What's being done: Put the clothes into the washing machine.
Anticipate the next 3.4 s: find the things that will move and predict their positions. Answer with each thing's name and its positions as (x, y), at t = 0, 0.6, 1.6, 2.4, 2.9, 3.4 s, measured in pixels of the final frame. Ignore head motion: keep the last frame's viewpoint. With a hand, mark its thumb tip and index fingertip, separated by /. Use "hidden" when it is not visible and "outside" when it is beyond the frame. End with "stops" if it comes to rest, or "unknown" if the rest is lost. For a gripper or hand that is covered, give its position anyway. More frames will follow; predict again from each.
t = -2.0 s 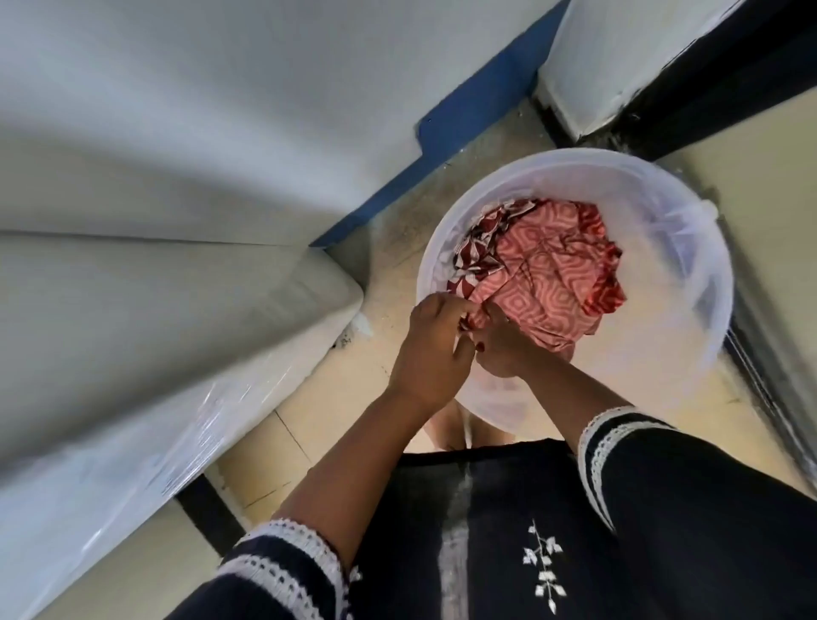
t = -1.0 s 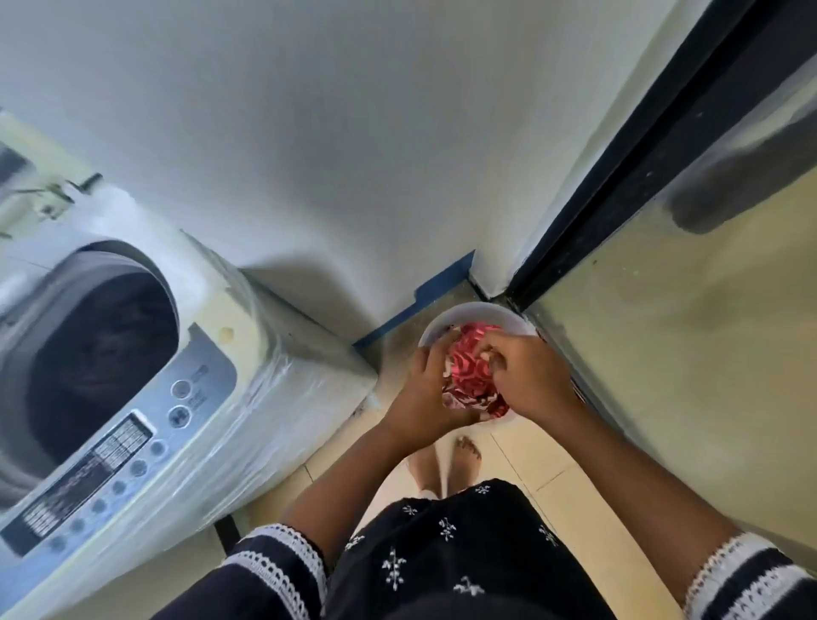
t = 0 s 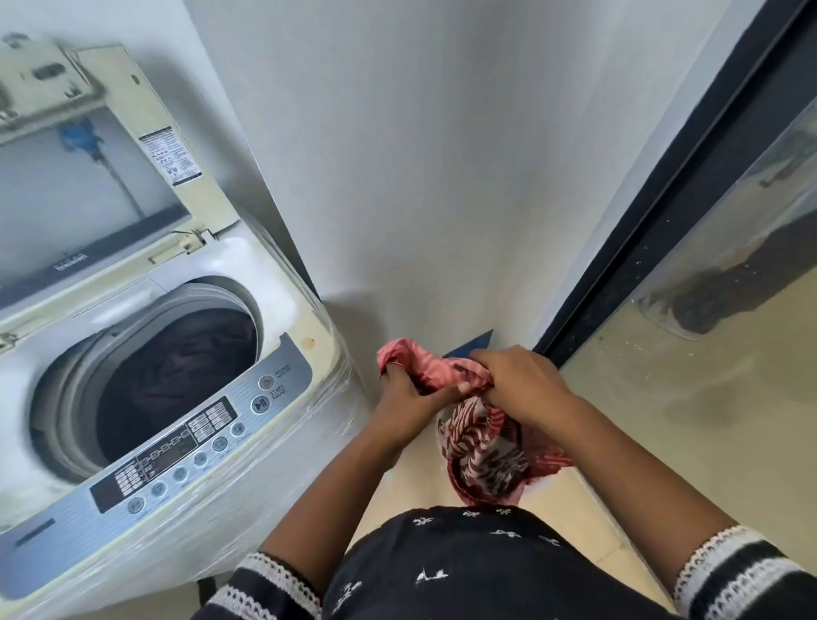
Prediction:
red patterned cloth: (475, 422) (483, 444) (526, 446) (458, 388) (481, 393) (452, 360)
left hand: (469, 386)/(429, 364) (489, 421)/(486, 401) (485, 432)/(446, 346) (445, 366)/(450, 354) (449, 363)/(403, 296) (438, 347)/(452, 346)
right hand: (473, 380)/(468, 364) (450, 360)/(404, 313) (534, 389)/(522, 356) (487, 400)/(477, 339) (457, 372)/(473, 270) (457, 381)/(489, 314)

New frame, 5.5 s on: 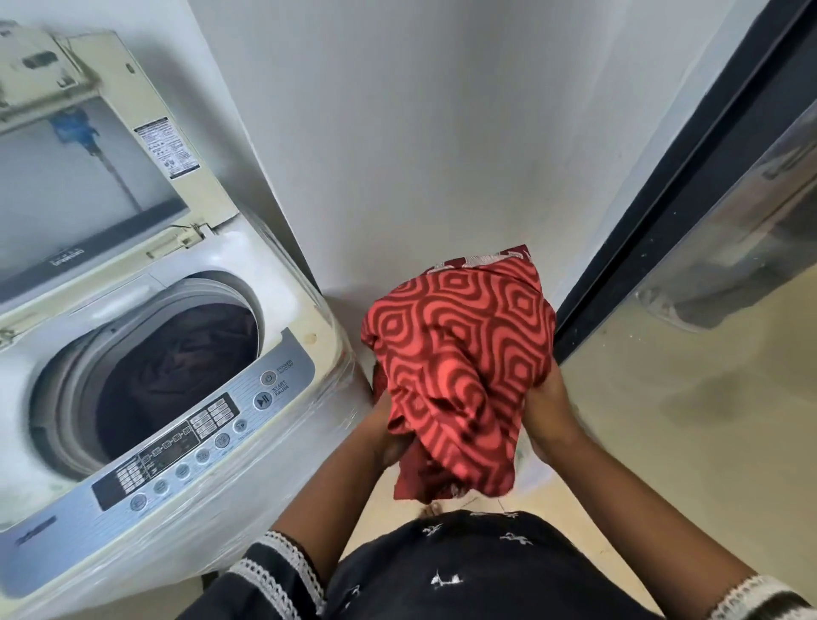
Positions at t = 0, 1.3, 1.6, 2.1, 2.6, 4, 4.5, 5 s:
red patterned cloth: (460, 368) (440, 359) (468, 383) (478, 437) (401, 468) (193, 386) (214, 395) (203, 393)
left hand: (402, 391)/(420, 389) (395, 385)/(415, 377) (451, 416)/(476, 409) (431, 474)/(450, 447) (354, 547)/(449, 574) (128, 395)/(126, 394) (167, 372)/(166, 367) (332, 338)/(331, 322)
right hand: (491, 361)/(501, 333) (485, 404)/(506, 320) (534, 408)/(517, 362) (569, 488)/(539, 442) (468, 516)/(447, 477) (183, 328)/(206, 334) (211, 329)/(216, 332) (376, 302)/(371, 310)

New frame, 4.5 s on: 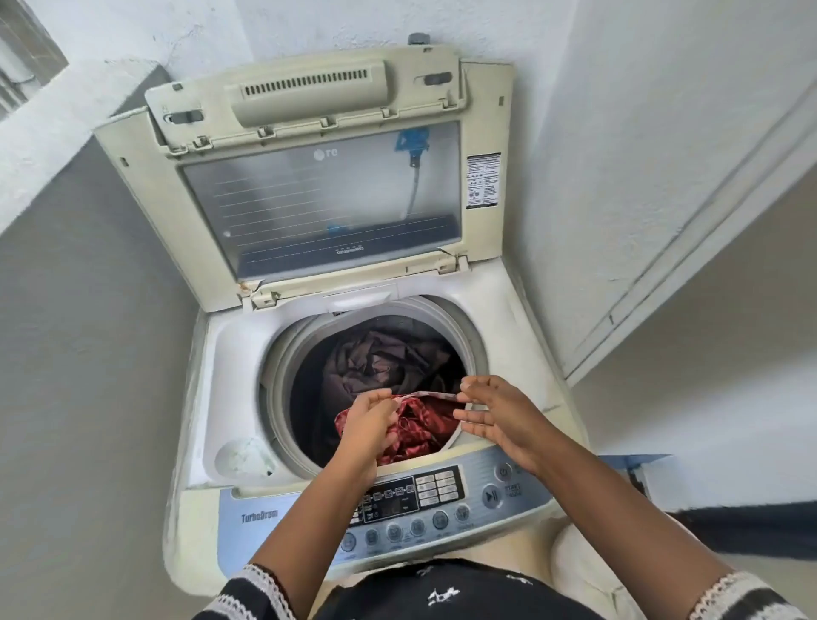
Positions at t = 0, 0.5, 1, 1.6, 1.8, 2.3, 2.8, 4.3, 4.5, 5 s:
beige trousers: (585, 577) (585, 577) (585, 577) (585, 577) (585, 577) (585, 577) (592, 576) (695, 501) (740, 511) (783, 582)
left hand: (396, 401)/(394, 393) (625, 487)/(619, 460) (782, 597)/(769, 574) (743, 607)/(734, 595) (718, 600)/(705, 586) (630, 603)/(621, 590) (624, 609)/(621, 596) (713, 453)/(700, 394) (673, 479)/(687, 393) outside/(816, 483)
right hand: (463, 387)/(459, 386) (676, 455)/(656, 455) outside outside/(814, 617) (764, 604)/(755, 600) outside/(621, 610) outside/(598, 612) outside outside outside

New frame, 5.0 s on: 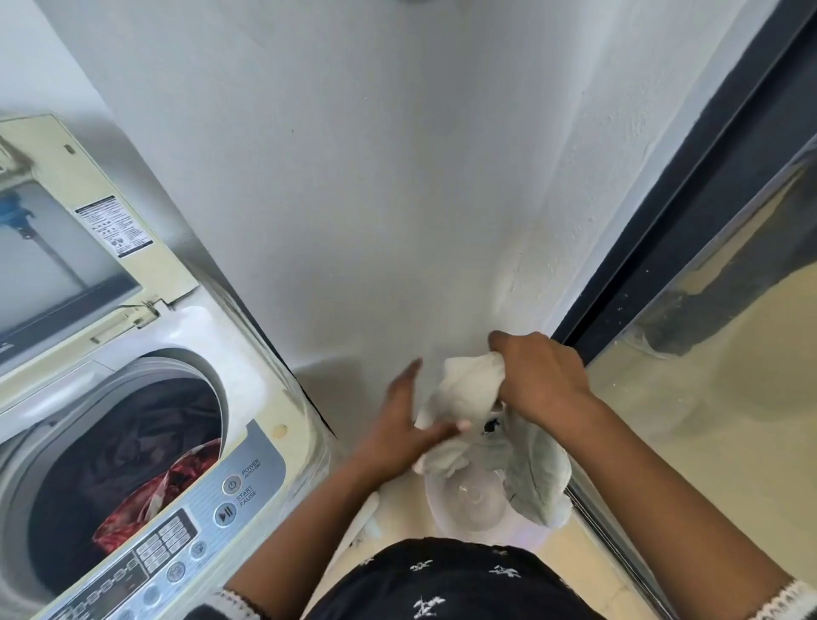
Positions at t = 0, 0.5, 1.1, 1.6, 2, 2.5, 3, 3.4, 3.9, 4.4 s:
beige trousers: (498, 428) (438, 416) (492, 461) (444, 408) (435, 420) (486, 416) (458, 393) (433, 389) (438, 391) (448, 385)
left hand: (467, 422)/(431, 356) (432, 366)/(460, 358) (425, 430)/(367, 351) (388, 357)/(389, 346) (405, 370)/(440, 377) (479, 465)/(452, 362) (386, 370)/(390, 356) (392, 366)/(413, 355) (407, 369)/(432, 376) (400, 420)/(400, 400)
right hand: (510, 373)/(503, 357) (471, 419)/(472, 303) (500, 412)/(476, 359) (457, 445)/(474, 327) (437, 473)/(461, 380) (473, 445)/(473, 389) (523, 340)/(542, 285) (512, 370)/(468, 370) (504, 359)/(472, 358) (517, 384)/(532, 335)

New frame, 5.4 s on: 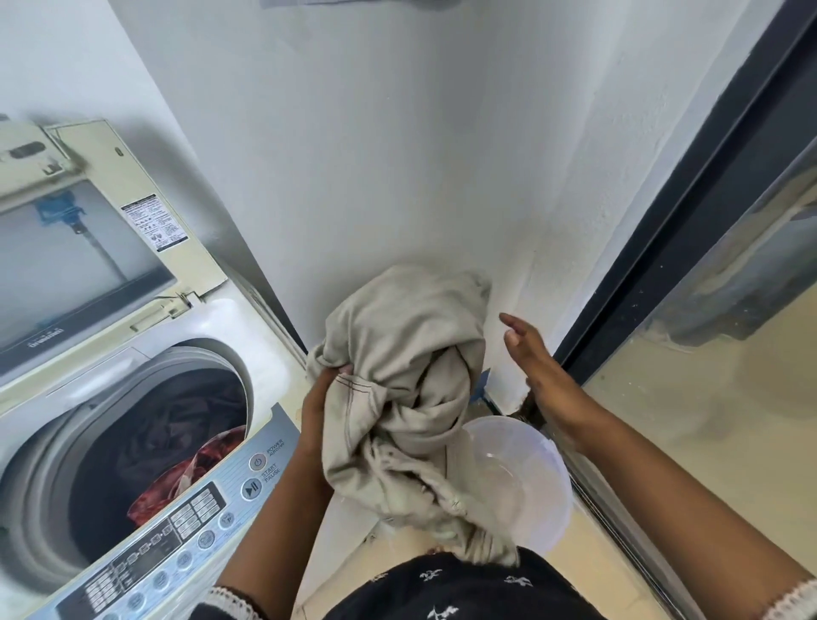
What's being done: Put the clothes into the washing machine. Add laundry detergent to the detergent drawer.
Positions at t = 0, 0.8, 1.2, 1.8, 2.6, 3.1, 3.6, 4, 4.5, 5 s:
beige trousers: (408, 390) (438, 390) (453, 390) (526, 464) outside (163, 537) (34, 444) (108, 449) (109, 467) (139, 469)

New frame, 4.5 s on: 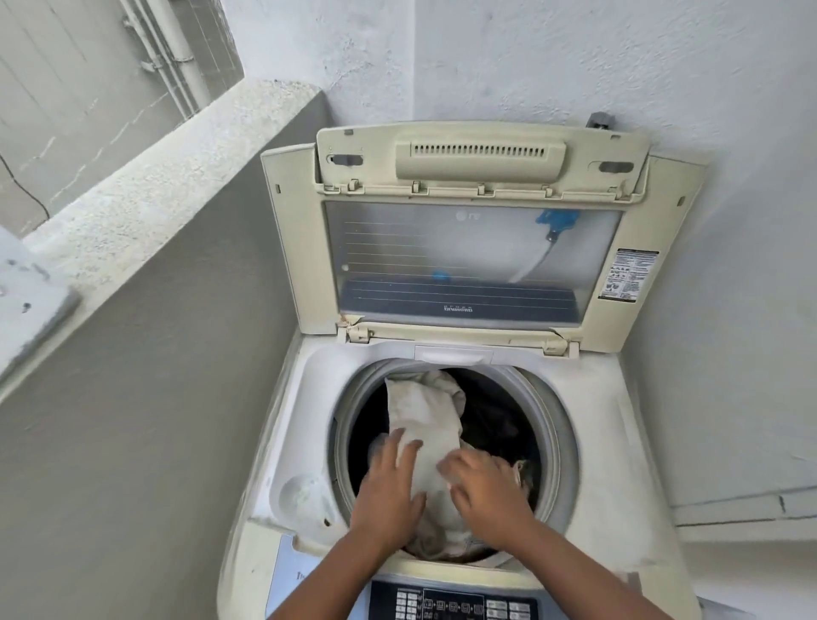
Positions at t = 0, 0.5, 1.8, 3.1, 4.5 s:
detergent drawer: (449, 353) (449, 353) (452, 366) (493, 384) hidden
translucent detergent tub: (28, 300) (28, 300) (28, 300) (28, 300) outside
left hand: (425, 490)/(421, 441) (441, 442)/(441, 432) (433, 359)/(420, 360) (379, 434)/(380, 418) outside
right hand: (451, 485)/(437, 460) (454, 438)/(451, 432) (481, 367)/(477, 368) (406, 380)/(396, 370) outside

